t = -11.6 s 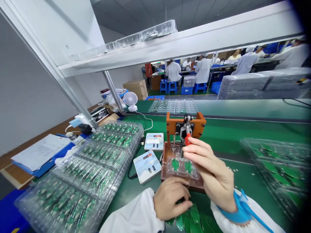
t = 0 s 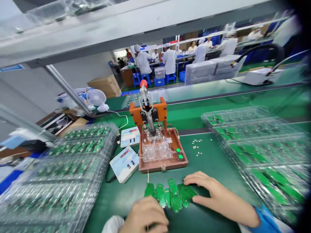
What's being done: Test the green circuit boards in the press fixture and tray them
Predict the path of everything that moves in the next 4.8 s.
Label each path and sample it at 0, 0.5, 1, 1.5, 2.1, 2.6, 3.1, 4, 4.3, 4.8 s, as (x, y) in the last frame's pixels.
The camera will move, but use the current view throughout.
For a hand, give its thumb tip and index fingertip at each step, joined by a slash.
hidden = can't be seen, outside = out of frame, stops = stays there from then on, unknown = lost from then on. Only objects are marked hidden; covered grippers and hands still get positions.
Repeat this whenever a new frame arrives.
red press lever handle: (143, 85) (143, 85) (143, 85) (143, 85) (143, 85) (143, 85) (143, 85) (141, 125) (145, 125) (147, 126)
green circuit board: (149, 190) (148, 191) (147, 194) (150, 155) stops
green circuit board: (190, 192) (189, 192) (189, 188) (163, 154) (159, 155) (156, 157) (150, 156) stops
left hand: (162, 220)/(163, 218) (147, 200)/(151, 193) (148, 199)/(150, 189) (150, 156)/(151, 152) (150, 158)/(152, 154) (149, 159)/(150, 152) (172, 196)/(176, 183) (173, 192)/(176, 183) (174, 192)/(175, 183) (166, 183)/(170, 183)
right hand: (192, 198)/(182, 184) (200, 201)/(181, 188) (192, 195)/(186, 186) (162, 156)/(159, 147) (163, 156)/(160, 151) (163, 157)/(160, 152) (164, 95)/(163, 88) (144, 131)/(126, 122) (153, 142)/(136, 139) (155, 144)/(140, 137)

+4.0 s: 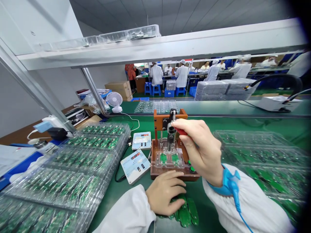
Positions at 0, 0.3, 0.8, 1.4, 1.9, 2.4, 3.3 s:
left hand: (185, 203)/(188, 194) (186, 203)/(187, 194) (180, 191)/(184, 192) (144, 168)/(144, 144) (144, 170)/(146, 145) (138, 170)/(141, 145) (138, 173)/(141, 146)
right hand: (179, 135)/(170, 125) (178, 147)/(168, 141) (178, 149)/(172, 139) stops

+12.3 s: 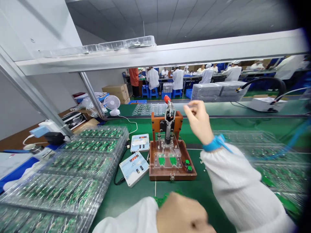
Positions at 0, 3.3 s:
right hand: (183, 108)/(186, 108) outside

